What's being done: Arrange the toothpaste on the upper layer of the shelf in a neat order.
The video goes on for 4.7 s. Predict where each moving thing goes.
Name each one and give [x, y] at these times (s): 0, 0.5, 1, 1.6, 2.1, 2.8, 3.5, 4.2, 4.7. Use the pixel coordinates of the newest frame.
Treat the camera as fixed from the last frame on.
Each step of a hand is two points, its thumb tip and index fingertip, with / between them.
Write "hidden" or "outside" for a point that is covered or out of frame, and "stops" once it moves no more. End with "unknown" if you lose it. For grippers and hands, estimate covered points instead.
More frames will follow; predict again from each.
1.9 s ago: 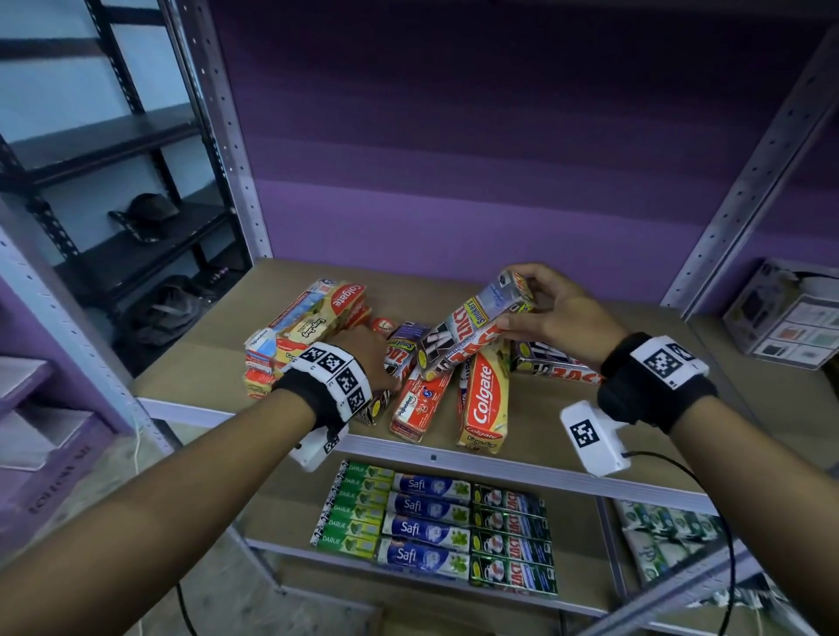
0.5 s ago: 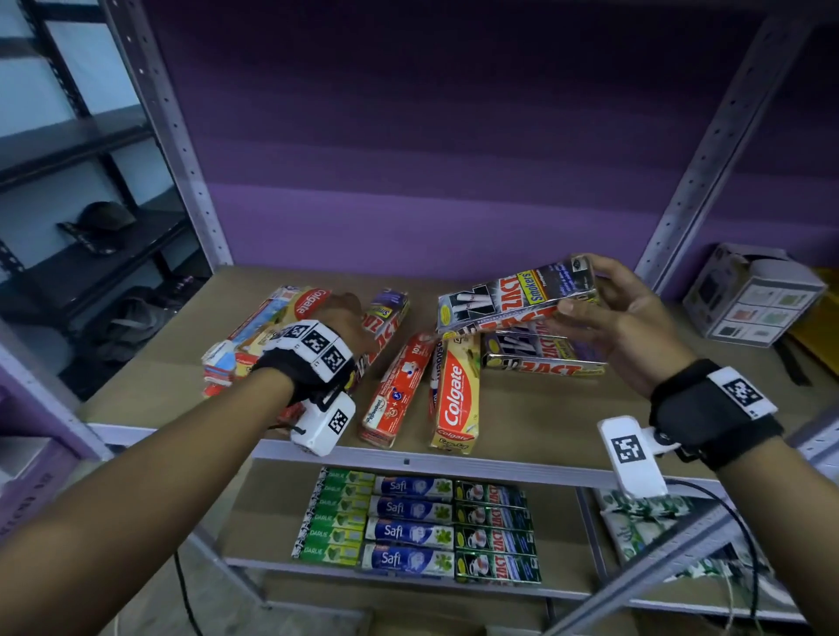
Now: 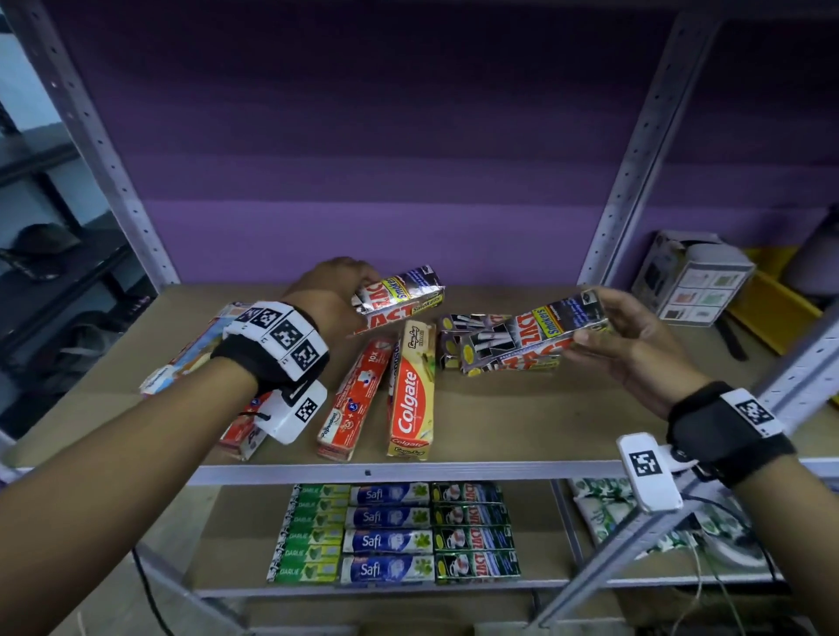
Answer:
dark Zact toothpaste pack: [535, 333] [528, 363] [516, 376] [531, 376] stops
dark Zact toothpaste pack: [391, 299] [424, 308] [424, 307] [386, 310] [318, 332] [314, 335] [341, 331] [498, 375] [536, 428]
red and yellow Colgate pack: [413, 389] [413, 389] [413, 389] [450, 400] [409, 378] [371, 369] stops
red and white Pepsodent pack: hidden hidden [414, 394] [414, 394] [414, 394] [415, 395] [417, 372] stops
left hand: [367, 322]/[378, 279] [404, 328]/[414, 287] [400, 327]/[414, 285] [365, 332]/[372, 288] [314, 342]/[315, 307] [312, 339]/[314, 307] [344, 339]/[345, 306] [470, 392]/[485, 362] [518, 441]/[531, 416]
right hand: [578, 340]/[578, 297] [562, 368]/[564, 337] [544, 398]/[552, 362] [435, 395]/[449, 357] [389, 365]/[400, 316] [410, 365]/[409, 342] [440, 359]/[414, 347] [530, 396]/[518, 352] [576, 447]/[554, 404]

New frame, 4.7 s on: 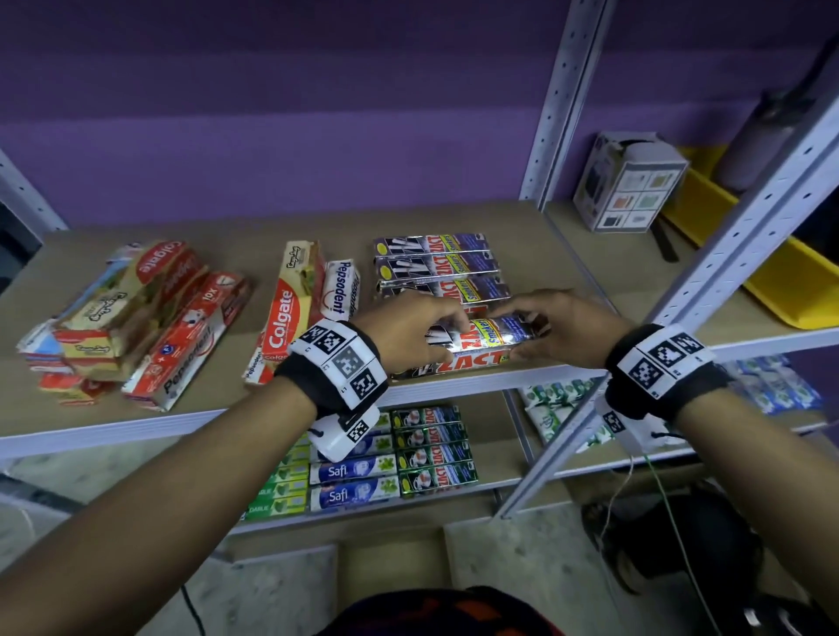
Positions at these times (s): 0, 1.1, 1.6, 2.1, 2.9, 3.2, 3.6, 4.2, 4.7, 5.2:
dark Zact toothpaste pack: [446, 291] [446, 291] [446, 291] [438, 302] [457, 312] [448, 310] stops
dark Zact toothpaste pack: [472, 344] [466, 348] [470, 348] [471, 347] [467, 347] [465, 347] [463, 344] [454, 356] stops
dark Zact toothpaste pack: [437, 265] [437, 265] [427, 268] [429, 271] [442, 287] [432, 284] stops
dark Zact toothpaste pack: [431, 244] [424, 246] [416, 246] [418, 249] [425, 264] stops
red and yellow Colgate pack: [291, 300] [291, 300] [291, 300] [291, 300] [291, 300] [291, 300] [291, 300] [291, 300] [178, 331] [172, 328]
red and yellow Colgate pack: [125, 296] [125, 296] [125, 296] [125, 296] [125, 296] [125, 296] [125, 296] [125, 296] [138, 284] [126, 284]
left hand: [453, 358]/[466, 332] [430, 359]/[445, 340] [428, 363]/[443, 339] [428, 358]/[442, 339] [427, 358]/[439, 337] [428, 359]/[438, 339] [428, 356]/[439, 337] [320, 287]/[328, 277] [146, 284]/[153, 265] [146, 291]/[127, 276]
right hand: [511, 358]/[489, 318] [435, 248]/[434, 222] [436, 263]/[425, 245] [440, 265]/[425, 235] [445, 272]/[432, 253] [449, 320]/[439, 280] [491, 370]/[446, 290] [416, 299]/[414, 278] [269, 287]/[268, 266] [265, 306]/[273, 282]

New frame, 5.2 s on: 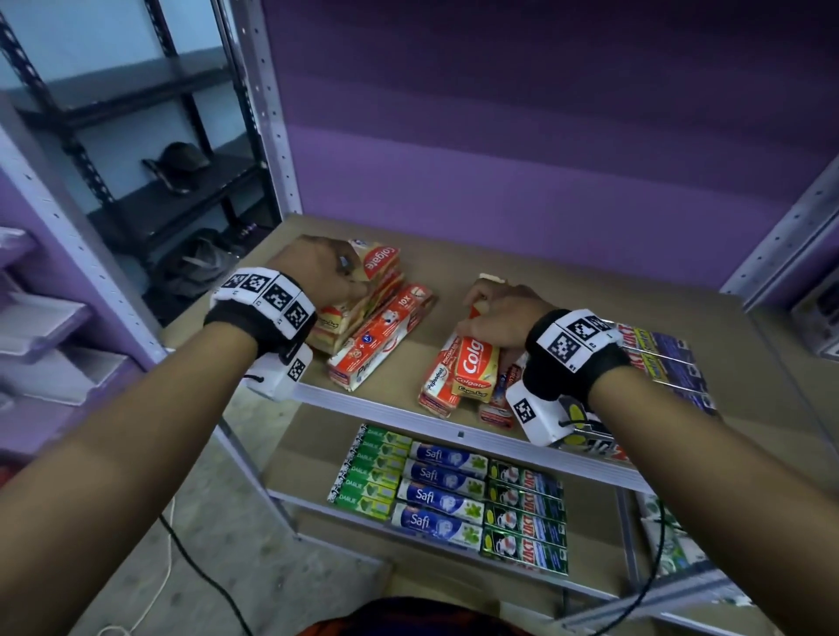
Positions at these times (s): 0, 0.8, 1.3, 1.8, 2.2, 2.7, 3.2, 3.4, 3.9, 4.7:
red and yellow Colgate pack: [478, 348] [365, 293] [335, 276] [337, 272] [351, 273] [358, 269] stops
red and yellow Colgate pack: [357, 275] [292, 233] [288, 276] [289, 276] [286, 281] [282, 288] stops
red and white Pepsodent pack: [503, 391] [503, 391] [503, 391] [503, 391] [503, 391] [509, 363] [506, 367] [510, 365] [537, 330] [543, 331]
red and white Pepsodent pack: [443, 375] [443, 375] [443, 375] [443, 375] [443, 375] [443, 375] [443, 375] [443, 375] [463, 358] [456, 341]
left hand: [370, 286]/[357, 269] [289, 232]/[285, 213] [282, 285]/[284, 271] [283, 269]/[287, 269] [375, 256]/[379, 255] [449, 308]/[445, 310] [436, 327]/[431, 329] [430, 328]/[426, 332] [485, 361]/[459, 334] [461, 334]/[459, 313]
right hand: [457, 328]/[465, 308] [358, 272]/[370, 260] [352, 272]/[350, 261] [375, 264]/[368, 261] [447, 274]/[431, 273] [513, 333]/[519, 320] [481, 355]/[503, 349] [490, 357]/[505, 351] [524, 327]/[531, 303] [533, 326]/[541, 286]

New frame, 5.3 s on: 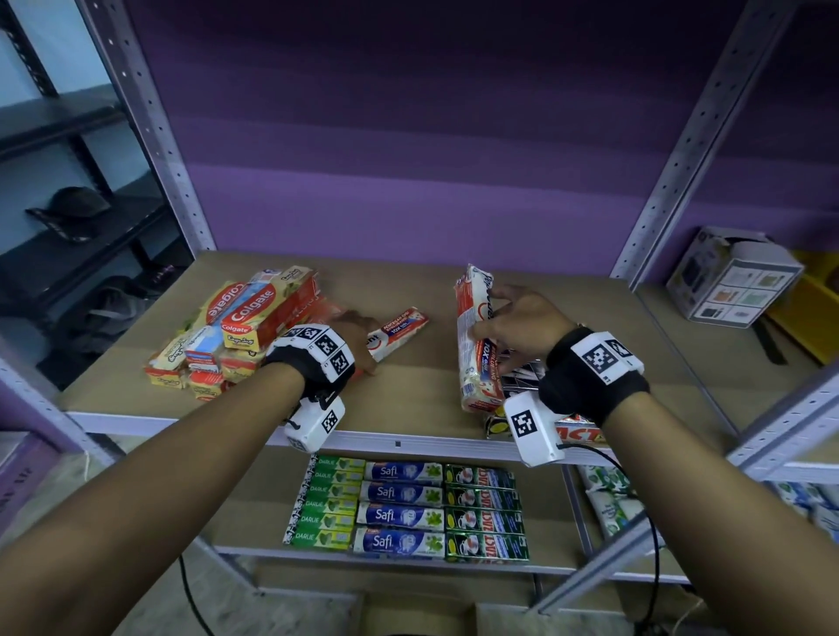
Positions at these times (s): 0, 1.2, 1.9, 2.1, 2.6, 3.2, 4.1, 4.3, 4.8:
red and white Pepsodent pack: [477, 338] [513, 314] [424, 252] [407, 269] [390, 303] [401, 308] [411, 310] stops
red and white Pepsodent pack: [388, 338] [425, 332] [403, 330] [398, 331] [394, 328] [406, 331] stops
left hand: [381, 370]/[374, 328] [390, 347]/[417, 320] [343, 328]/[351, 305] [336, 336]/[340, 306] [344, 325]/[336, 293] [359, 329]/[363, 298] stops
right hand: [469, 336]/[479, 295] [515, 321]/[512, 274] [446, 270]/[428, 224] [425, 280]/[403, 245] [413, 309]/[393, 294] [417, 314]/[422, 306] [449, 332]/[452, 300] [485, 314]/[486, 287] [498, 321]/[482, 290]

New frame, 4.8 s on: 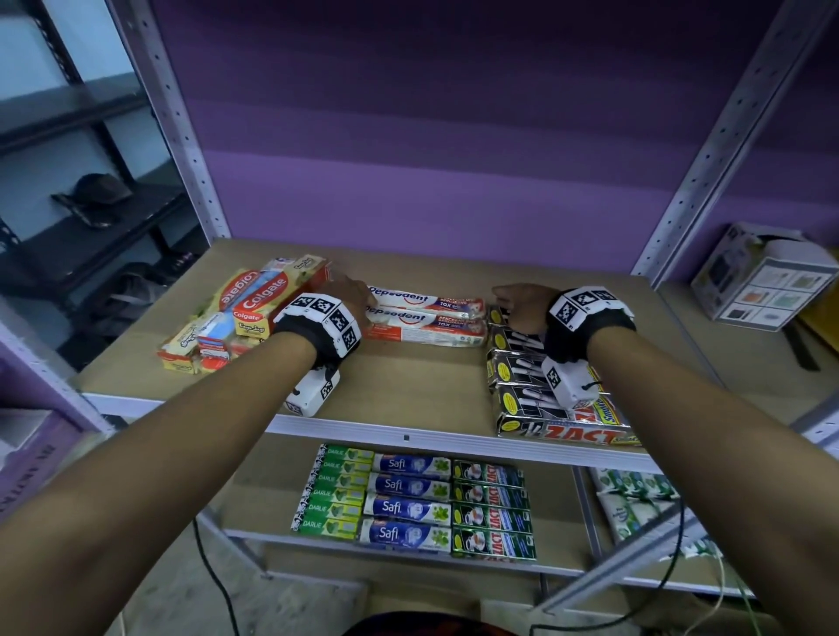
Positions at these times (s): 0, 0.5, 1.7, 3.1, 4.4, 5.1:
red and white Pepsodent pack: hidden [313, 349] [307, 376] [408, 268] [399, 315] [394, 334]
left hand: [373, 318]/[377, 295] [323, 291]/[329, 288] [244, 332]/[260, 295] [380, 284]/[383, 296] [415, 279]/[404, 258] [357, 330]/[350, 333]
right hand: [513, 316]/[497, 284] [467, 299]/[440, 287] [320, 392]/[298, 371] [448, 264]/[449, 241] [432, 290]/[431, 264] [453, 350]/[422, 323]

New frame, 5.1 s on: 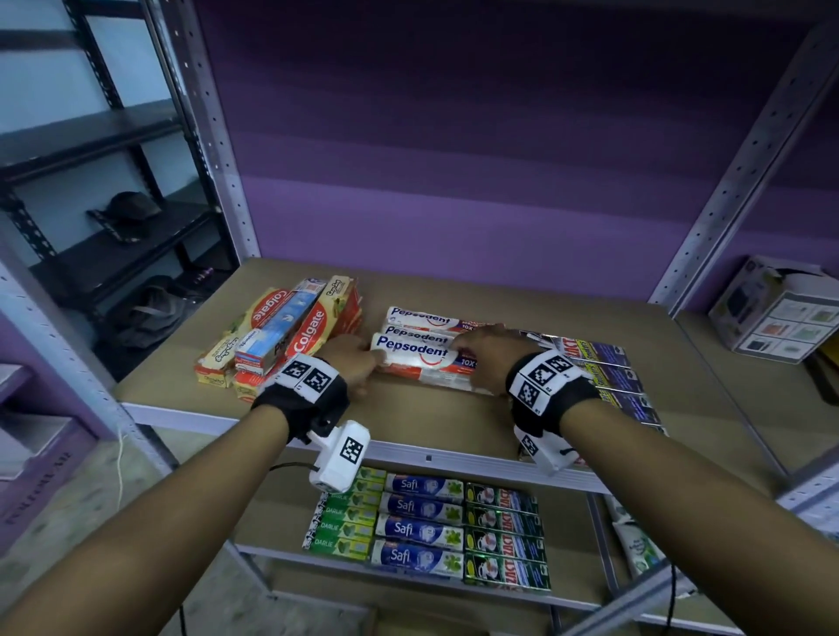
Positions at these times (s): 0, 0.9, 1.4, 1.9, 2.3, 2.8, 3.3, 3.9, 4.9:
red and white Pepsodent pack: [433, 358] [393, 358] [404, 361] [404, 361] [404, 361] [404, 361] [404, 361] [404, 361] [438, 378]
blue and white Pepsodent pack: [279, 324] [292, 300] [283, 309] [279, 286] [348, 275] [412, 315] [441, 403] [446, 421] [440, 424]
left hand: [382, 350]/[375, 352] [301, 306]/[292, 293] [295, 329]/[283, 302] [286, 279]/[286, 271] [335, 266]/[346, 289] [369, 293]/[388, 317] [392, 395]/[399, 383] [397, 407]/[402, 396] [396, 411]/[378, 355]
right hand: [475, 373]/[445, 345] [415, 366]/[393, 352] [419, 369]/[404, 364] [412, 349]/[394, 334] [432, 303]/[417, 226] [464, 332]/[460, 299] [488, 429]/[486, 401] [466, 377]/[469, 365] [448, 351]/[451, 334]

